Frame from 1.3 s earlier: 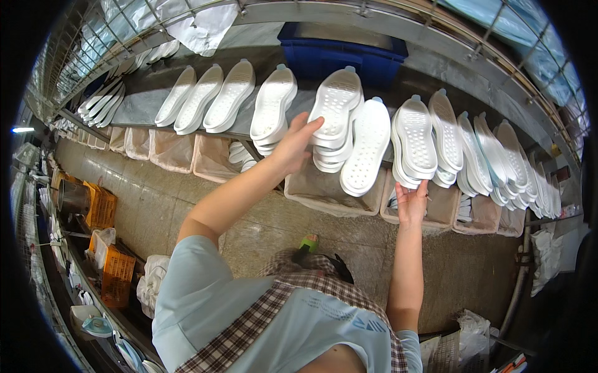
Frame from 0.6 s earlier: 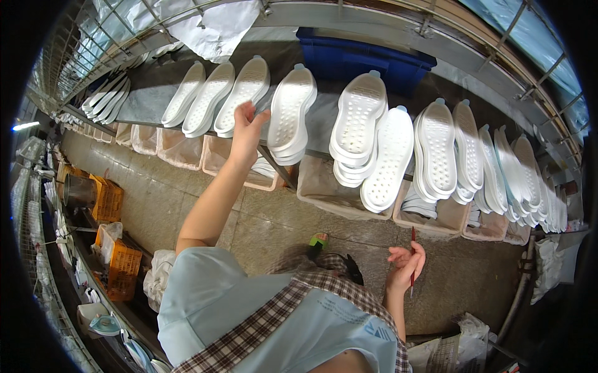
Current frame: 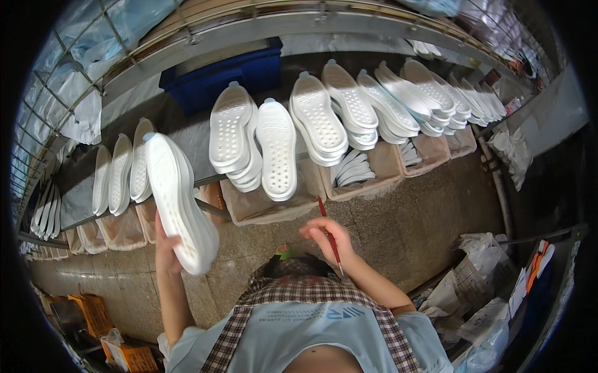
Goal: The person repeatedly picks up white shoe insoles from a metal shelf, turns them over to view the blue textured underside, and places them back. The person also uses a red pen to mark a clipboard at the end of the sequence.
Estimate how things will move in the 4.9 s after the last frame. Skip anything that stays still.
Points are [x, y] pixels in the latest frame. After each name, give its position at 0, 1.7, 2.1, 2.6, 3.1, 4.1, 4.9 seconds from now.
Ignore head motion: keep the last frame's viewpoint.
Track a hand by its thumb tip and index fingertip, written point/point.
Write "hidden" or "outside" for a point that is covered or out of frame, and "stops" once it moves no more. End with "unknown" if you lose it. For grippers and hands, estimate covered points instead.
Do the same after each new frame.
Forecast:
stack of two white soles with blue undersides: [181, 201] [380, 230] [367, 223] [315, 199] [295, 189] [327, 188] [327, 206]
red pen: [331, 237] [417, 243] [401, 247] [390, 252] [344, 254] [354, 254] hidden
left hand: [179, 239]/[167, 204] [358, 233]/[357, 190] [357, 233]/[335, 189] [319, 213]/[290, 182] [302, 204]/[268, 175] [323, 208]/[275, 170] [322, 211]/[276, 175]
right hand: [312, 231]/[308, 223] [393, 246]/[413, 227] [379, 244]/[406, 220] [380, 253]/[399, 231] [342, 264]/[337, 263] [347, 262]/[344, 264] [349, 271]/[348, 269]

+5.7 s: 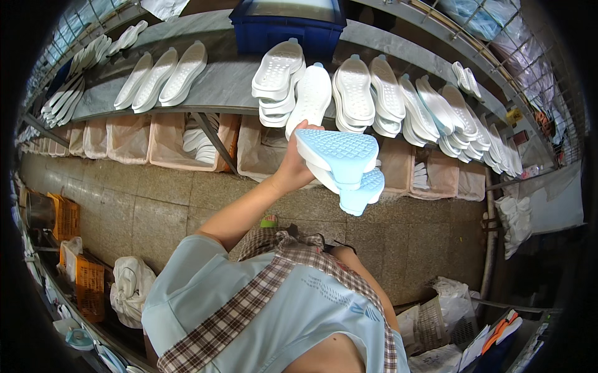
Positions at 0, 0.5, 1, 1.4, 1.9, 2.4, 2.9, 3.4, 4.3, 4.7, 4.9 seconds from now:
stack of two white soles with blue undersides: [341, 168] [342, 173] [260, 126] [225, 82] [235, 75] stops
stack of three white soles with blue undersides: [278, 81] [278, 81] [278, 81] [278, 81] [278, 81] [270, 104] [258, 150] [314, 197] [354, 220] [377, 214] [386, 233]
left hand: [330, 171]/[306, 121] [329, 179]/[310, 128] [255, 136]/[253, 109] [218, 80]/[227, 86] [264, 60]/[252, 54] [262, 112]/[259, 101] [229, 159]/[248, 155] [287, 193]/[299, 164] [328, 207]/[352, 184] [360, 195]/[367, 204] [375, 216]/[382, 217]
right hand: [326, 255]/[332, 256] [326, 259]/[327, 255] [320, 255]/[316, 249] [316, 163]/[329, 150] [322, 123]/[324, 124] [309, 130]/[279, 130] [281, 190]/[287, 161] [309, 226]/[331, 190] [342, 234]/[374, 211] [377, 234]/[380, 220] [381, 249]/[385, 238]

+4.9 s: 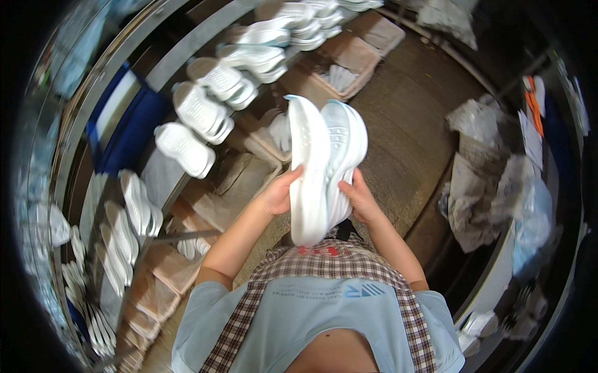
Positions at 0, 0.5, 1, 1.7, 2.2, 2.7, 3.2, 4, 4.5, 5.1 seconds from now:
stack of three white soles with blue undersides: [324, 168] [389, 212] [406, 247] [436, 271] [445, 267] [443, 258] [441, 261] [418, 262] [415, 259] [420, 260]
red pen: hidden hidden hidden hidden hidden hidden hidden [466, 280] [490, 274] [508, 257]
left hand: [302, 168]/[314, 156] [352, 177]/[369, 181] [387, 203]/[397, 208] [411, 227]/[426, 238] [425, 233]/[436, 229] [415, 241]/[428, 190] [407, 247]/[425, 201] [401, 250]/[409, 204] [394, 250]/[401, 199] [395, 254]/[406, 200]
right hand: [341, 180]/[341, 163] [381, 205]/[376, 194] [313, 245]/[313, 242] [334, 256]/[333, 254] [344, 266]/[344, 263] [358, 280]/[357, 278] [372, 296]/[372, 295] [454, 261]/[460, 259] [479, 260]/[480, 254] [493, 248]/[494, 245]

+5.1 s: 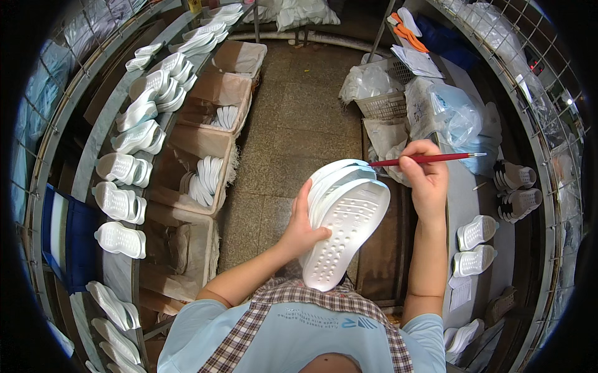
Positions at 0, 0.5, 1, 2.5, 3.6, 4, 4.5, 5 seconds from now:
stack of two white soles with blue undersides: [113, 306] [113, 306] [113, 306] [113, 306] [118, 314] [133, 273] [156, 257] [168, 261]
stack of three white soles with blue undersides: [344, 222] [344, 221] [341, 219] [460, 214] hidden hidden hidden hidden
red pen: [425, 159] [391, 160] [465, 210] hidden hidden hidden hidden hidden
left hand: [327, 232]/[306, 182] [328, 233]/[309, 183] [333, 224]/[323, 177] [217, 240]/[212, 235] [163, 325]/[148, 318] [161, 285]/[138, 275] [183, 273]/[146, 261] [185, 263]/[151, 265]
right hand: [401, 163]/[401, 160] [368, 167]/[373, 164] [458, 213]/[456, 200] [301, 274]/[297, 276] [187, 282]/[180, 274] [158, 265]/[151, 247] [189, 252]/[169, 224] [194, 252]/[168, 228]

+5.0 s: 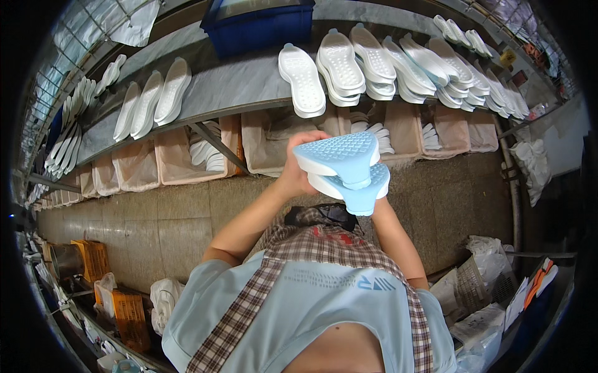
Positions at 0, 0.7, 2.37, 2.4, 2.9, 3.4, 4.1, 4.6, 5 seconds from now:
stack of two white soles with blue undersides: [343, 170] [336, 172] [319, 159] [319, 159] [317, 156] [360, 150] [429, 236] outside outside
left hand: [333, 179]/[313, 137] [330, 180]/[309, 131] [311, 156]/[297, 119] [311, 155]/[297, 119] [305, 144]/[296, 118] [325, 147]/[307, 114] [366, 173]/[371, 149] [388, 246]/[405, 240] [378, 260]/[398, 256]
right hand: [341, 182]/[355, 144] [334, 182]/[351, 140] [310, 177]/[341, 138] [310, 176]/[341, 137] [305, 174]/[335, 132] [354, 173]/[352, 150] [431, 249]/[421, 232] outside outside

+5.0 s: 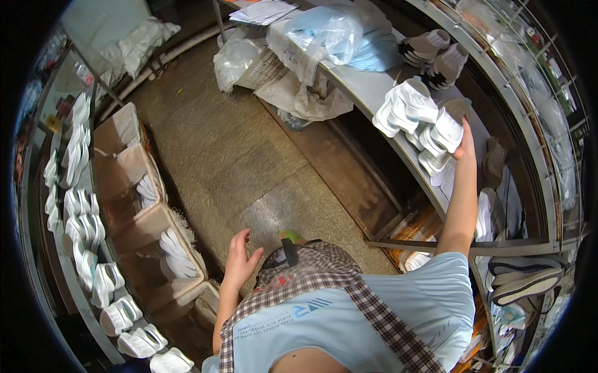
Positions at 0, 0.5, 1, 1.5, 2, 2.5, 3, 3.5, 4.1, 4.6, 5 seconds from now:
single white sole with blue underside: [172, 362] [172, 362] [173, 361] [167, 325] [184, 303] [182, 302] [226, 194] [467, 156] hidden hidden hidden
left hand: [261, 251]/[247, 231] [214, 282]/[193, 276] [183, 363]/[187, 371] [199, 351]/[180, 354] [184, 332]/[162, 337] [182, 328]/[162, 336] [193, 287]/[171, 279] [223, 254]/[205, 238] [212, 285]/[193, 276] [156, 297]/[156, 290] [116, 288]/[124, 278]
right hand: [461, 118]/[446, 118] [410, 101]/[405, 93] [175, 321]/[165, 313] [185, 337]/[170, 323] [196, 300]/[180, 296] [193, 300]/[178, 296] [251, 221]/[253, 184] [470, 161]/[467, 159] [246, 154]/[242, 147] [93, 259]/[79, 241] [84, 266]/[84, 256]

